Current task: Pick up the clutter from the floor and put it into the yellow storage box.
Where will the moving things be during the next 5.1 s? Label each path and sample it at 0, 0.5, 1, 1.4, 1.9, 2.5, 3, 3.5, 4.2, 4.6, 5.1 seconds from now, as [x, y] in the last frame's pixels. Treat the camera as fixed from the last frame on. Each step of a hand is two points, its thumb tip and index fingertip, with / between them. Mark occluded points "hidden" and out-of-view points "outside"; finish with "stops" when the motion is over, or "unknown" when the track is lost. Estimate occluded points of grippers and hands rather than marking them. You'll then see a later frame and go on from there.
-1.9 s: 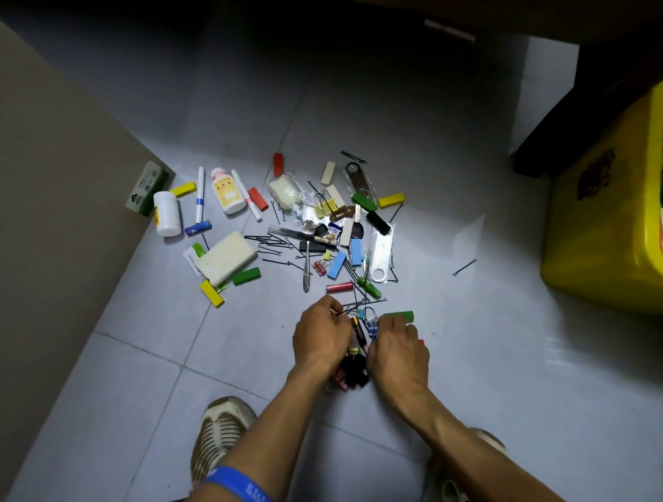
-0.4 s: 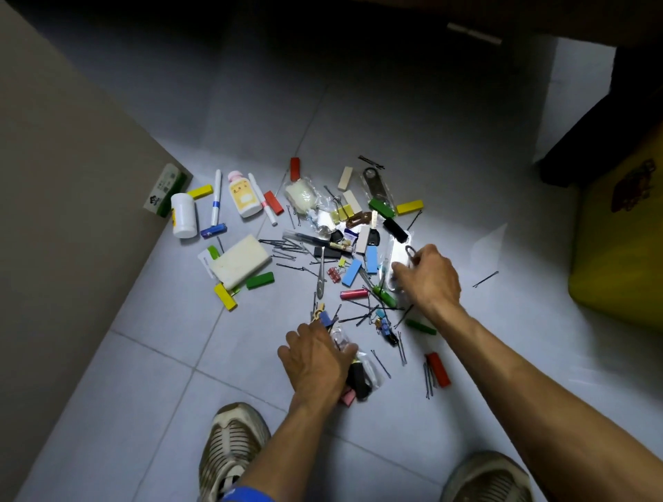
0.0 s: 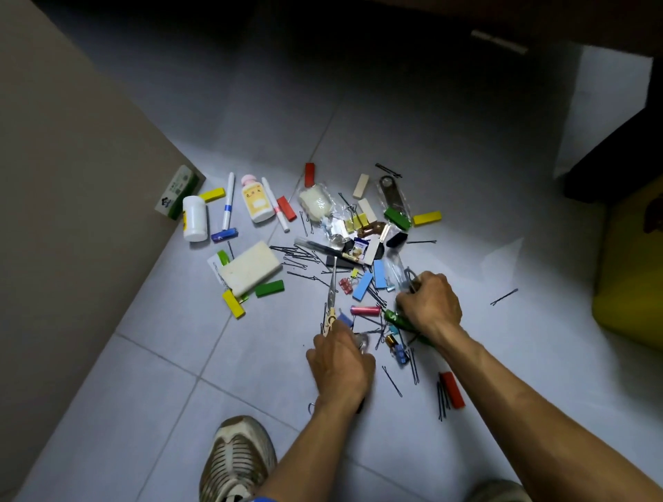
white rectangular sponge: [251, 268] [251, 268] [251, 268] [251, 268] [251, 268] [251, 268] [251, 268] [251, 268] [251, 268] [251, 268] [278, 286]
yellow block: [427, 217] [427, 217] [427, 217] [427, 217] [427, 217] [427, 217] [427, 217] [427, 217] hidden hidden [402, 264]
green block: [269, 288] [269, 288] [269, 288] [269, 288] [269, 288] [269, 288] [269, 288] [269, 288] [269, 288] [269, 288] [288, 314]
green block: [398, 218] [398, 218] [398, 218] [398, 218] [398, 218] [398, 218] [398, 218] [398, 218] [398, 217] [418, 216] [445, 215]
red block: [452, 390] [452, 390] [452, 390] [452, 390] [452, 390] [452, 390] [453, 394] [417, 329] stops
flat shiny plastic packet: [399, 272] [429, 288] [511, 290] outside outside stops
metal tool in clear sleeve: [392, 195] [392, 195] [392, 195] [392, 195] [392, 195] [392, 195] [392, 195] [392, 195] [392, 196] [382, 229] [390, 245]
left hand: [363, 345]/[351, 334] [387, 281]/[377, 292] [487, 256]/[495, 269] outside [592, 213]/[621, 235] [317, 312]/[342, 337] [329, 367]/[313, 357] [345, 316]/[337, 301] [325, 248]/[302, 203] [354, 272]/[352, 227] [349, 264]/[324, 245]
right hand: [396, 292]/[411, 292] [434, 293]/[435, 284] [522, 307]/[522, 306] outside outside [570, 370]/[546, 332] [445, 382]/[459, 388] [434, 318]/[436, 304] [387, 229]/[399, 187] [381, 269]/[381, 248] [387, 271]/[410, 255]

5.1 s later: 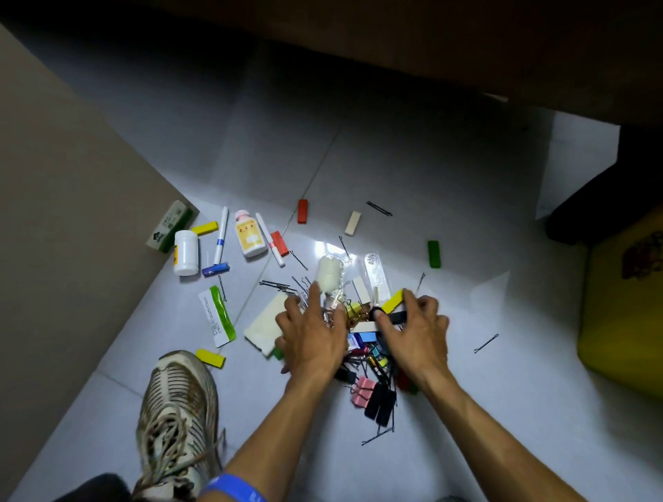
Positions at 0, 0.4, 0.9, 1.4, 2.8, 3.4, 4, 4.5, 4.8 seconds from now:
yellow block: [393, 301] [369, 322] [394, 326] [632, 319] hidden hidden hidden hidden hidden
green block: [278, 353] [290, 359] stops
red block: [407, 369] [407, 369] [407, 369] [407, 369] [407, 369] [413, 375] [372, 371] [397, 336] [591, 313]
light blue block: [368, 319] [368, 319] [368, 319] [368, 319] [368, 319] [368, 319] [362, 345] [388, 309] [637, 273]
white soap in clear wrapper: [329, 274] [331, 271] [367, 261] [628, 198] hidden hidden hidden hidden outside
left hand: [340, 303]/[315, 283] [348, 307]/[341, 289] [366, 306]/[375, 298] [623, 288]/[662, 283] [346, 305]/[343, 289] [341, 369]/[327, 355] [355, 361]/[357, 353] [378, 324]/[385, 315] [573, 296]/[575, 292]
right hand: [377, 310]/[400, 293] [358, 313]/[358, 310] [382, 313]/[379, 316] [635, 309]/[619, 307] [429, 305]/[415, 297] [387, 374]/[411, 353] [357, 380]/[357, 363] [380, 344]/[388, 318] [565, 327]/[577, 286]

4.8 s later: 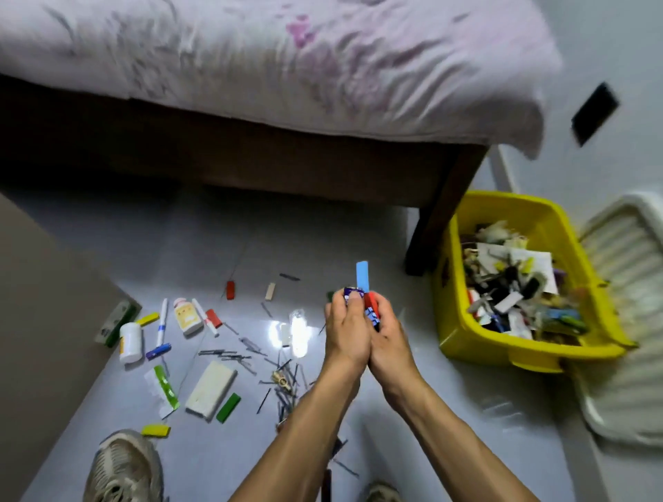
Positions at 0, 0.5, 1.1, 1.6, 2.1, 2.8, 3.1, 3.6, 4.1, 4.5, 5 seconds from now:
white pill bottle: [131, 343] [131, 343] [131, 343] [131, 343] [131, 343] [131, 343] [131, 343] [187, 352] [238, 360] [269, 319] [470, 256]
lotion bottle with pink cap: [186, 317] [186, 317] [186, 317] [186, 317] [186, 317] [255, 330] [252, 346] [242, 344] [248, 344] [285, 297] [521, 263]
white marker with blue band: [162, 322] [162, 322] [162, 322] [162, 322] [171, 315] [214, 310] [218, 316] stops
white marker with red band: [205, 318] [205, 318] [205, 318] [205, 318] [205, 318] [205, 318] [205, 318] [224, 306] [245, 294] [266, 281] [495, 246]
green and white sachet: [162, 390] [162, 390] [162, 390] [162, 390] [162, 390] [162, 390] [162, 390] [213, 344] [291, 323] [370, 303] [497, 271]
yellow block: [148, 320] [148, 320] [148, 320] [148, 320] [150, 318] [208, 336] [207, 343] [222, 337] [232, 339] [241, 342] [254, 345]
red block: [372, 303] [549, 262] hidden hidden hidden hidden hidden hidden hidden hidden hidden
cream block: [270, 291] [270, 291] [270, 291] [270, 291] [270, 291] [266, 317] [264, 328] hidden hidden hidden hidden
light blue block: [362, 275] [557, 244] [527, 271] hidden hidden hidden hidden hidden hidden hidden hidden
left hand: [351, 294]/[361, 294] [521, 242]/[521, 240] [368, 285]/[362, 274] [175, 328]/[160, 315] [186, 323]/[168, 309] [254, 324]/[248, 307] [199, 341]/[182, 329] [220, 346]/[216, 341] [223, 334]/[236, 332] [247, 275]/[279, 292] [479, 225]/[488, 254]
right hand: [353, 311]/[360, 291] [529, 263]/[532, 253] [376, 304]/[383, 280] [218, 319]/[221, 302] [226, 306]/[227, 287] [260, 330]/[260, 306] [260, 332]/[267, 304] [230, 342]/[238, 327] [233, 339]/[231, 335] [276, 288]/[269, 286] [526, 248]/[510, 247]

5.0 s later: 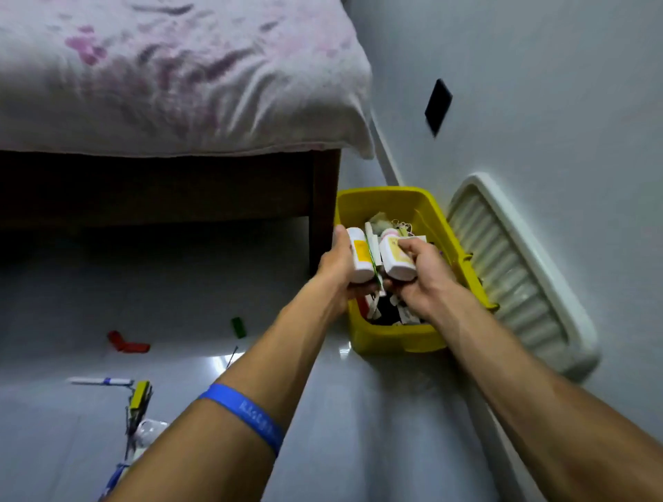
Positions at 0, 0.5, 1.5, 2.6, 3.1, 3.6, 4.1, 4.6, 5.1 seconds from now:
white pill bottle: [358, 255] [350, 234] stops
lotion bottle with pink cap: [397, 255] [400, 228] stops
white marker with blue band: [102, 381] [102, 381] [102, 381] [102, 381] [102, 381] [128, 400] [119, 399] [128, 400] [128, 400]
white rectangular sponge: [87, 477] [87, 477] [87, 477] [87, 477] outside outside stops
green and white sachet: [375, 267] [371, 253] hidden hidden hidden hidden hidden hidden hidden
green block: [238, 327] [238, 327] [238, 327] [238, 327] [205, 377] [206, 390] [208, 404] [209, 421] [209, 421]
red block: [116, 341] [116, 341] [116, 341] [116, 341] [116, 341] [138, 371] [164, 407] [310, 299] [382, 274]
left hand: [345, 227]/[364, 253] [377, 310]/[373, 277] [137, 384]/[122, 358] [144, 414]/[118, 401] [104, 467]/[76, 455] [132, 414]/[134, 408] [137, 420]/[140, 402] [289, 296]/[301, 290] [345, 256]/[364, 262]
right hand: [392, 242]/[380, 243] [371, 288]/[387, 258] [235, 359]/[237, 330] [291, 387]/[308, 371] [180, 385]/[181, 353] [138, 414]/[138, 413] [151, 417]/[136, 406] [291, 305]/[289, 287] [372, 273]/[378, 251]

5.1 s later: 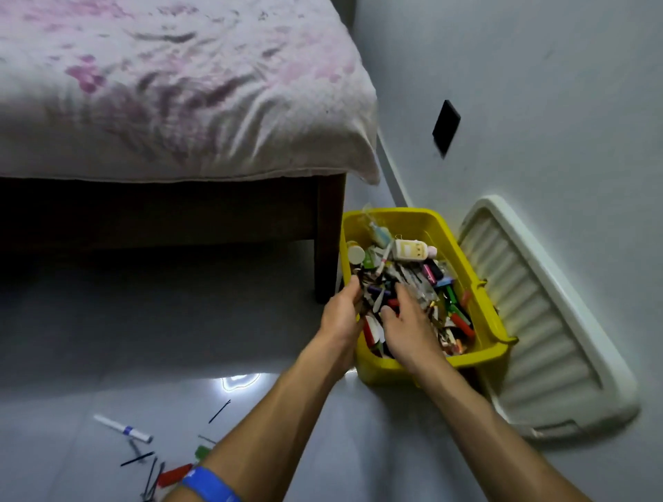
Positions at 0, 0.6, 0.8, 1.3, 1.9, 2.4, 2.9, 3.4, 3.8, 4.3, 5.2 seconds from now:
green block: outside outside outside outside outside [184, 464] [200, 459] [180, 484] outside outside [265, 480]
red block: [175, 475] [175, 475] [175, 475] [175, 475] [175, 475] [175, 475] [175, 475] [175, 475] [160, 480] outside outside
black block: outside outside outside outside outside outside outside outside outside outside [260, 486]
black block: outside outside outside outside outside outside outside outside outside outside [263, 454]
left hand: [352, 284]/[372, 290] [172, 434]/[179, 420] outside/[127, 499] outside outside outside outside outside outside outside [194, 477]/[185, 492]
right hand: [381, 302]/[387, 278] [179, 460]/[175, 429] outside outside outside [184, 479]/[186, 467] [195, 459]/[208, 452] [160, 471]/[163, 463] [152, 485]/[165, 476] outside outside

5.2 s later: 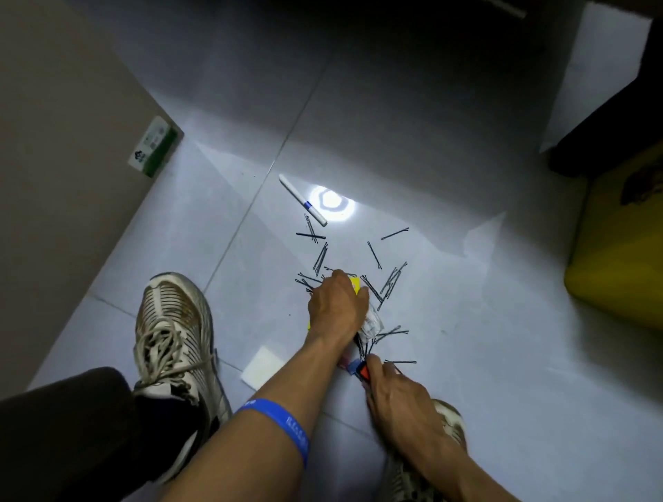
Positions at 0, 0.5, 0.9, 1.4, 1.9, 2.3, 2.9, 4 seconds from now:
white marker with blue band: [302, 200] [302, 200] [302, 200] [302, 200] [302, 200] [298, 200] [396, 292] [354, 308]
yellow block: [310, 327] [454, 299] outside hidden hidden hidden hidden hidden
yellow block: [354, 284] [445, 241] outside hidden hidden hidden hidden hidden
green block: [480, 335] [557, 312] hidden hidden hidden hidden hidden hidden
red block: [364, 372] [589, 264] outside hidden hidden hidden hidden hidden
metal tool in clear sleeve: [369, 319] [369, 319] [369, 319] [369, 319] [369, 319] [369, 319] [369, 319] [345, 291]
pink binder clip: [336, 355] [336, 355] [336, 355] [336, 355] [336, 355] [336, 355] [343, 343] hidden
black block: [462, 333] [540, 280] hidden hidden hidden hidden hidden hidden
black block: [483, 309] [588, 260] hidden hidden hidden hidden hidden hidden
left hand: [363, 280]/[348, 285] [463, 225]/[472, 228] outside [461, 182]/[454, 198] [301, 254]/[304, 246] [304, 263]/[312, 257] [344, 347]/[330, 343] [339, 307]/[322, 306]
right hand: [367, 377]/[365, 360] [552, 264]/[537, 252] outside [582, 238]/[581, 213] [335, 243]/[333, 230] [326, 218]/[322, 211] [392, 328]/[388, 322] [358, 318]/[371, 308]

